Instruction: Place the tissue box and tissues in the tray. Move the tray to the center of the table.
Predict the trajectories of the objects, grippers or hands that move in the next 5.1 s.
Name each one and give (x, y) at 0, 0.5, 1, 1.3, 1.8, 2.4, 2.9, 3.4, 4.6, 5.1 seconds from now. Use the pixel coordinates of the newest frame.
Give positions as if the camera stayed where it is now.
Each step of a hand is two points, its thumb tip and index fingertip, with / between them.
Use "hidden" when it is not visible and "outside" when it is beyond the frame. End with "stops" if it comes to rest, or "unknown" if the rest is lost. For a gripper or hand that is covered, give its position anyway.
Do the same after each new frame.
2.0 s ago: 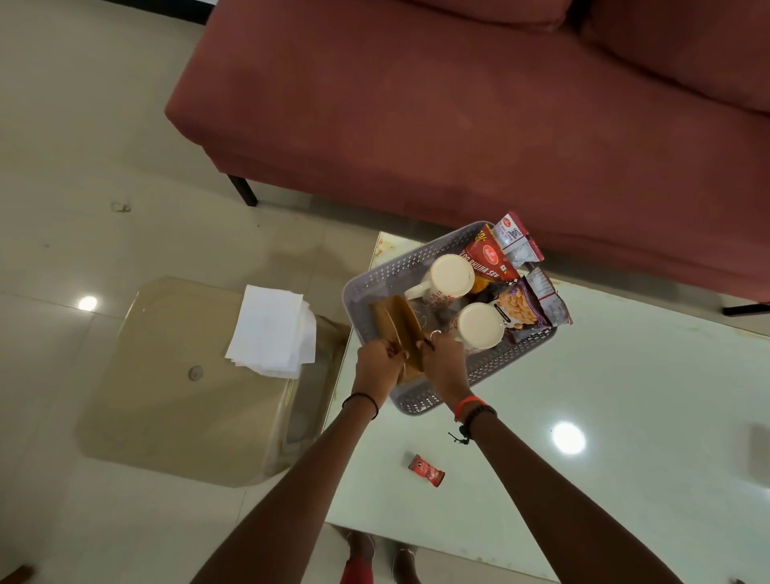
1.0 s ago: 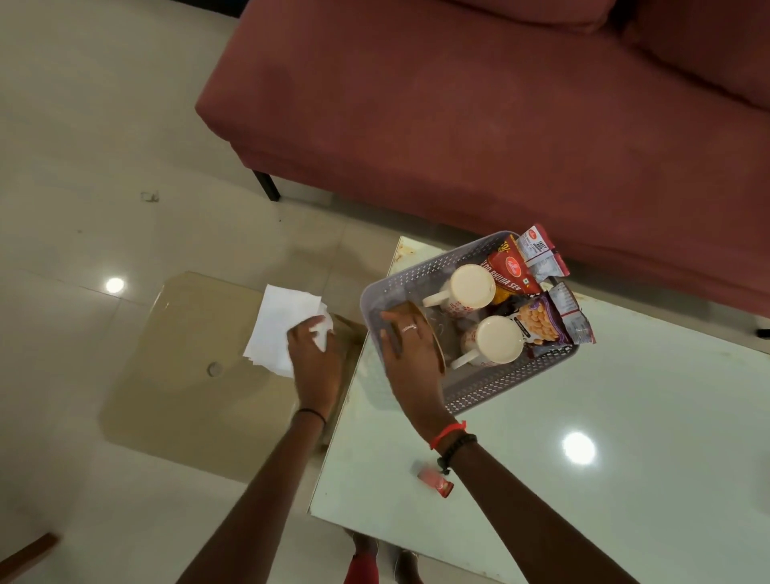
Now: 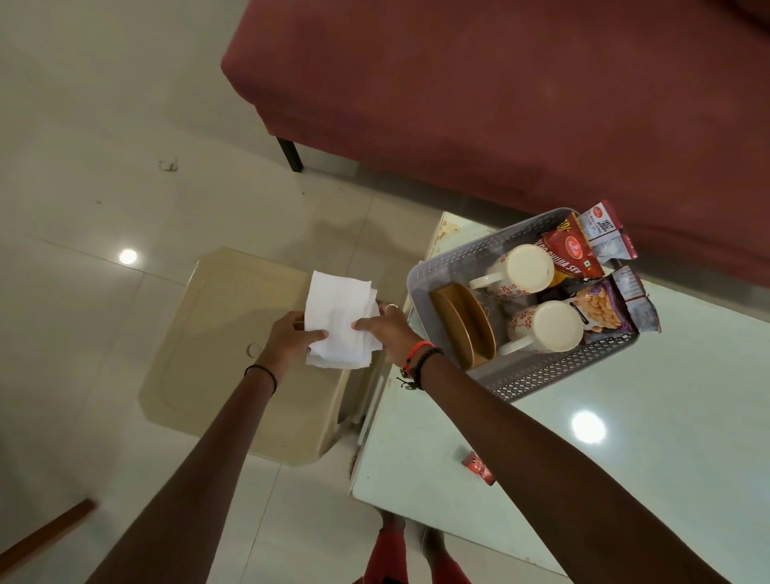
stack of white tissues: (340, 320) (396, 343) (475, 382) (519, 397) (561, 384) (532, 366) (523, 349) (487, 328) (482, 333) (482, 333)
left hand: (327, 335)/(316, 321) (368, 332)/(384, 330) (452, 387)/(449, 354) (469, 372)/(491, 371) (475, 370)/(515, 388) (514, 379)/(530, 310) (508, 319)/(514, 305) (466, 294)/(477, 294) (440, 326)/(442, 319) (433, 348)/(437, 328)
right hand: (353, 327)/(362, 315) (404, 346)/(400, 327) (498, 380)/(491, 351) (562, 395)/(551, 390) (609, 370)/(580, 348) (535, 371)/(542, 340) (527, 349)/(539, 336) (490, 341)/(493, 338) (659, 266)/(646, 268) (622, 267)/(628, 273)

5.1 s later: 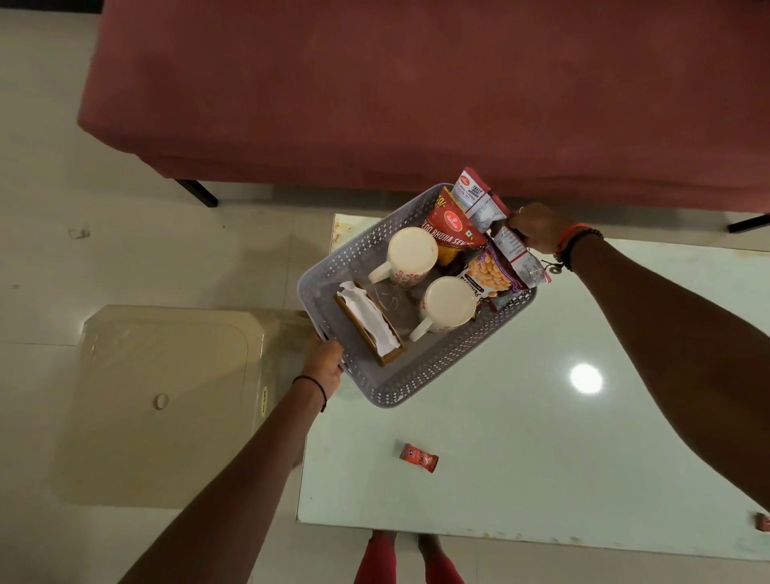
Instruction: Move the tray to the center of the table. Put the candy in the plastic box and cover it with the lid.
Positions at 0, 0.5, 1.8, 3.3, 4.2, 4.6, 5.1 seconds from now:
gray perforated tray: (415, 295) (434, 337) outside (667, 374) (691, 378) stops
left hand: (342, 352)/(344, 331) (331, 372)/(335, 357) (603, 519)/(660, 520) (573, 354)/(565, 342) outside outside outside
right hand: (503, 226)/(506, 231) (558, 302)/(555, 296) outside outside outside outside outside

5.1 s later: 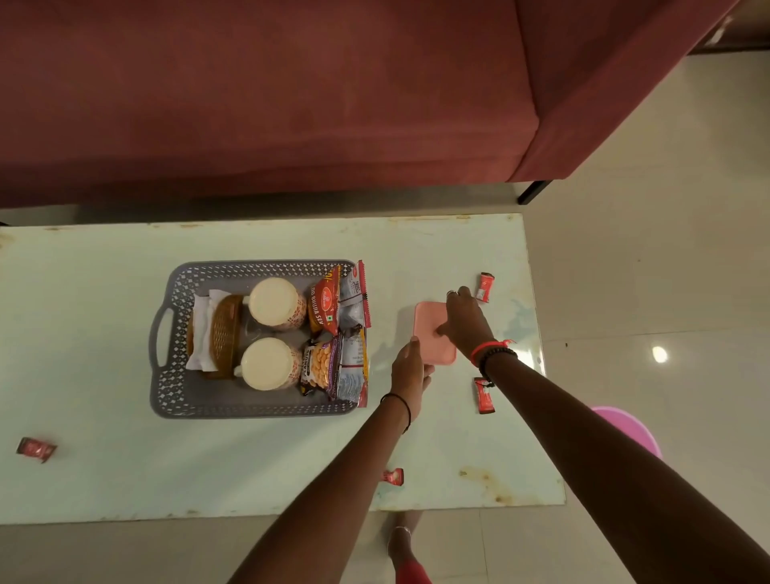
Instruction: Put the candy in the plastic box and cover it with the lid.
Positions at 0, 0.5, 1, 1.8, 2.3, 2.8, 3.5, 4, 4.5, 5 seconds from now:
pink plastic lid: (434, 332) (434, 337) (434, 337) (450, 388) (426, 432) stops
red wrapped candy: (392, 477) (392, 477) (392, 477) (391, 475) (390, 474) (401, 465) (441, 342) stops
red wrapped candy: (484, 395) (484, 395) (484, 395) (484, 395) (484, 395) (483, 390) (491, 385) (421, 347) stops
red wrapped candy: (485, 287) (485, 287) (485, 287) (485, 287) (485, 287) (485, 287) (485, 287) (485, 287) (475, 300) (458, 333)
left hand: (413, 341)/(419, 344) (414, 345)/(418, 350) (411, 344)/(416, 350) (397, 403)/(403, 411) (389, 482)/(387, 453) (406, 471)/(399, 460) (435, 342)/(422, 323) (418, 341)/(404, 330) (417, 333)/(404, 326) (416, 371)/(408, 359)
right hand: (438, 334)/(450, 307) (448, 324)/(451, 306) (452, 316)/(451, 302) (459, 412)/(468, 401) (431, 465)/(435, 454) (485, 416)/(479, 390) (491, 406)/(486, 376) (476, 321)/(469, 294) (490, 316)/(476, 305) (462, 341)/(454, 333)

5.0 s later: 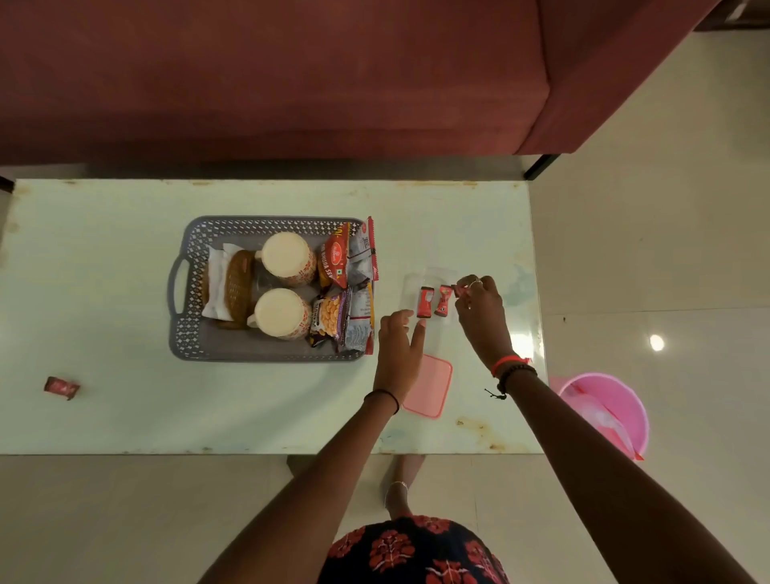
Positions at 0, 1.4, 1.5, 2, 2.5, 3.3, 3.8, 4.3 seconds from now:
pink plastic lid: (428, 387) (428, 387) (428, 387) (428, 387) (428, 387) (425, 371) (499, 327) (437, 307)
clear plastic box: (434, 297) (434, 297) (434, 297) (434, 297) (434, 297) (435, 298) (435, 309) (425, 314)
red wrapped candy: (61, 388) (68, 382) (69, 377) (277, 323) (450, 296) (443, 296) (443, 296) hidden
red wrapped candy: (461, 291) (433, 296) (434, 296) (442, 313) (442, 313) (442, 313) (442, 313) hidden
left hand: (420, 321)/(413, 312) (86, 384)/(86, 375) (88, 377)/(89, 365) (303, 332)/(303, 313) (444, 307)/(458, 292) (410, 306)/(413, 290) (414, 321)/(412, 292) (417, 304)/(412, 293)
right hand: (465, 297)/(457, 290) (432, 295)/(435, 290) (436, 298)/(439, 291) (455, 314)/(451, 306) (440, 377)/(465, 365) (424, 394)/(447, 380) (493, 356)/(502, 323) (417, 340)/(437, 296)

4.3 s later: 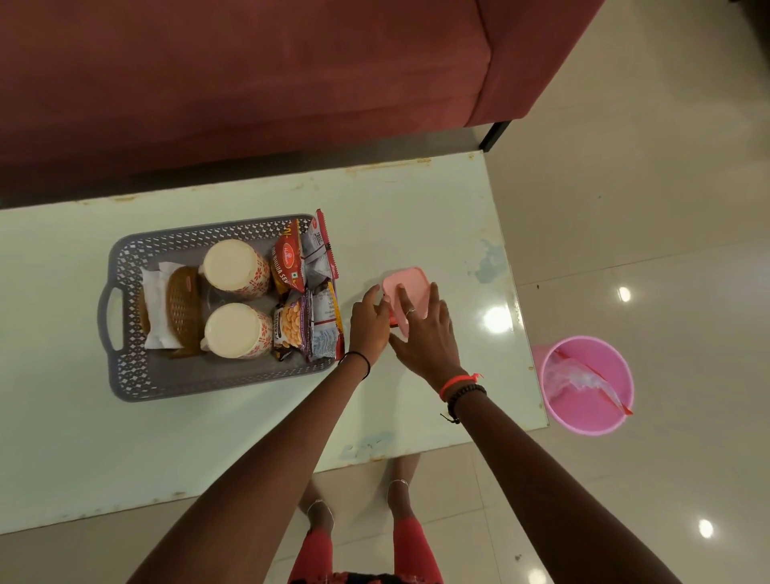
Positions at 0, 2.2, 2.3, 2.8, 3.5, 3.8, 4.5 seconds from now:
pink plastic lid: (408, 296) (408, 296) (408, 296) (409, 296) (407, 303) (393, 295) (357, 291)
clear plastic box: (396, 306) (406, 301) (406, 301) (407, 301) (404, 308) (390, 301) (355, 297)
left hand: (385, 297)/(379, 285) (390, 302)/(394, 277) (389, 301)/(392, 276) (389, 299)/(390, 275) (418, 334)/(421, 344) (406, 324)/(413, 328) (374, 320)/(380, 322)
right hand: (391, 335)/(405, 285) (427, 301)/(428, 295) (427, 278)/(425, 277) (432, 272)/(422, 270) (430, 305)/(430, 296) (420, 310)/(417, 295) (385, 305)/(383, 291)

